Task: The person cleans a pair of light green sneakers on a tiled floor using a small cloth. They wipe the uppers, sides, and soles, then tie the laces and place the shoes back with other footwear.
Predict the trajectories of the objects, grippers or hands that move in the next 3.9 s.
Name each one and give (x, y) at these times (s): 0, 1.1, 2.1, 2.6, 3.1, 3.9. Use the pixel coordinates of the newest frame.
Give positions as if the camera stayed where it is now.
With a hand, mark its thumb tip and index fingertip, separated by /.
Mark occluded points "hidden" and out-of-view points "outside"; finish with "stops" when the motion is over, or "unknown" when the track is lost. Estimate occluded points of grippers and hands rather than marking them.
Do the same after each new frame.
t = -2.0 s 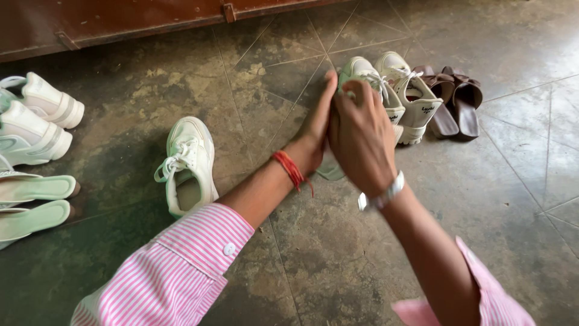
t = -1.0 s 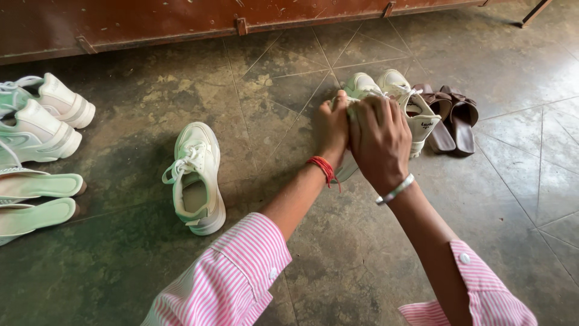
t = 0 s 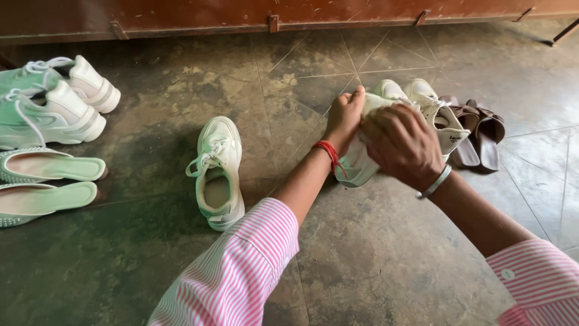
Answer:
light green low-top sneaker: (359, 156) (353, 141) (320, 126) (301, 151) (305, 154) (307, 182)
small orange and green patterned cloth: (373, 109) (349, 85) (359, 94) (344, 138) (356, 134) hidden
left hand: (359, 87)/(364, 109) (350, 85)/(360, 95) (349, 165)/(352, 153) (334, 185)/(332, 180) (330, 177)/(330, 178) (343, 199)/(333, 212)
right hand: (363, 132)/(367, 118) (357, 101)/(362, 79) (362, 109)/(366, 87) (352, 144)/(350, 127) (357, 141)/(354, 123) (315, 170)/(309, 162)

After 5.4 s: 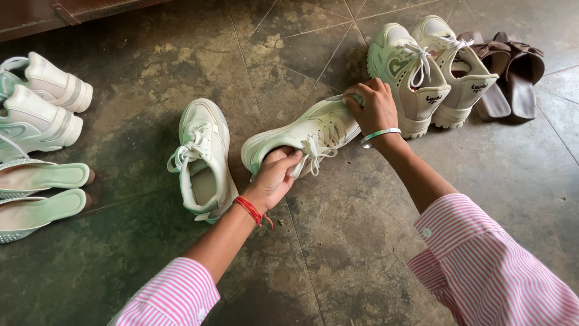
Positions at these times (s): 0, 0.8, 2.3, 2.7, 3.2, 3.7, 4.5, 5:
light green low-top sneaker: (303, 138) (314, 144) (310, 145) (316, 143) (320, 142) (316, 146) stops
small orange and green patterned cloth: (354, 101) hidden (376, 125) (357, 112) (343, 149) (341, 140) (339, 108) (335, 103)
left hand: (299, 151)/(307, 147) (314, 178)/(317, 171) (303, 146)/(312, 149) (301, 132)/(316, 137) (326, 156)/(323, 155) (323, 154)/(316, 146) (327, 154)/(324, 148) (327, 154)/(322, 148)
right hand: (347, 101)/(348, 94) (290, 137)/(291, 130) (376, 110)/(383, 112) (351, 110)/(364, 98) (347, 155)/(343, 139) (341, 144)/(339, 130) (346, 118)/(337, 101) (337, 110)/(329, 91)

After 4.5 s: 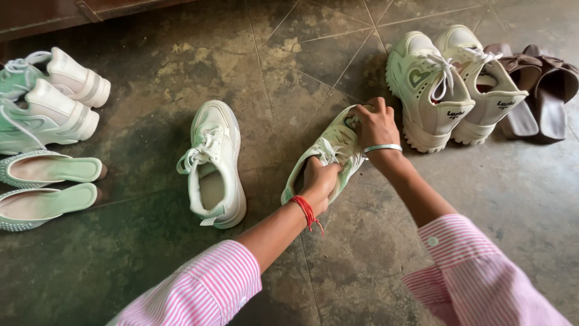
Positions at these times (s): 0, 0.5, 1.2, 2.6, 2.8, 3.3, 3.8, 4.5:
small orange and green patterned cloth: (354, 119) (349, 114) (330, 138) (363, 123) (341, 178) (361, 146) (358, 120) (361, 107)
left hand: (340, 166)/(336, 159) (339, 166)/(335, 158) (337, 167)/(336, 161) (340, 159)/(340, 148) (333, 161)/(332, 151) stops
right hand: (361, 129)/(351, 112) (351, 121)/(343, 102) (338, 148)/(324, 136) (362, 124)/(371, 111) (341, 178)/(349, 175) (359, 141)/(364, 136) (360, 108)/(370, 104) (363, 102)/(371, 99)

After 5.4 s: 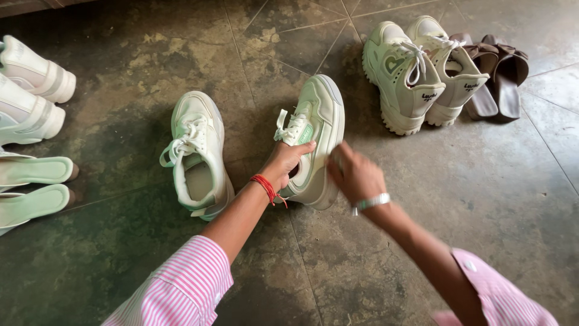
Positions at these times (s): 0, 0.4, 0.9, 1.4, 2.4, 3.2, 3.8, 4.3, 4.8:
light green low-top sneaker: (313, 138) (310, 141) (311, 139) (309, 137) (361, 67) (355, 78) (336, 90) stops
small orange and green patterned cloth: (335, 109) (332, 116) (328, 144) (323, 175) (374, 108) (387, 113) (305, 86) (285, 127) (267, 162)
left hand: (314, 143)/(312, 136) (312, 146)/(313, 137) (311, 144)/(311, 138) (313, 142)/(313, 133) (361, 113)/(364, 106) (360, 137)/(345, 96) (203, 152)/(187, 136) (180, 145)/(180, 147) (151, 121)/(154, 124)
right hand: (328, 158)/(337, 159) (331, 107)/(341, 103) (315, 185)/(324, 184) (307, 180)/(324, 168) (368, 121)/(375, 80) (377, 123)/(390, 96) (300, 100)/(307, 69) (197, 155)/(220, 147) (215, 155)/(227, 147)

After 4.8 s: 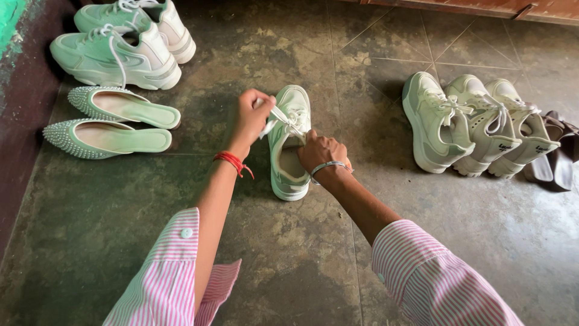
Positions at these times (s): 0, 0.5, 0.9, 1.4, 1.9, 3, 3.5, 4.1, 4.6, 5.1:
small orange and green patterned cloth: (348, 167) (347, 165) (347, 166) (346, 165) (347, 165) (358, 168) (368, 150) (383, 126) (405, 111) (323, 159)
left hand: (271, 99)/(270, 102) (282, 121)/(281, 121) (287, 125)/(285, 122) (274, 107)/(275, 106) (269, 109)/(268, 109) outside (286, 132)/(281, 124) (204, 69)/(209, 79) (272, 123)/(258, 103) (272, 133)/(267, 108)
right hand: (304, 146)/(313, 142) (303, 148)/(314, 145) (299, 148)/(312, 144) (299, 149)/(312, 143) (299, 148)/(312, 143) (312, 144)/(318, 147) (303, 146)/(307, 121) (372, 93)/(372, 101) (386, 75)/(406, 78) (306, 144)/(321, 122)

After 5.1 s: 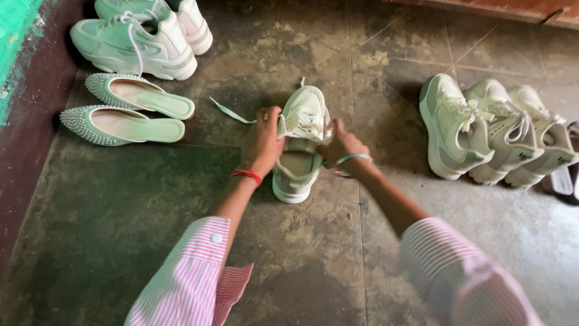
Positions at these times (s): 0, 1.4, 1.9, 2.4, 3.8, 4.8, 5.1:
small orange and green patterned cloth: (333, 165) (322, 136) (317, 131) (332, 134) (346, 143) (342, 157) outside
left hand: (283, 136)/(279, 110) (316, 133)/(313, 134) (274, 116)/(271, 114) (315, 120)/(324, 125) (286, 135)/(286, 130) (282, 132)/(288, 113) (306, 186)/(303, 187)
right hand: (317, 148)/(333, 126) (331, 137)/(339, 130) (360, 140)/(363, 126) (326, 130)/(326, 128) (378, 107)/(373, 93) (349, 136)/(341, 119) (395, 80)/(392, 55)

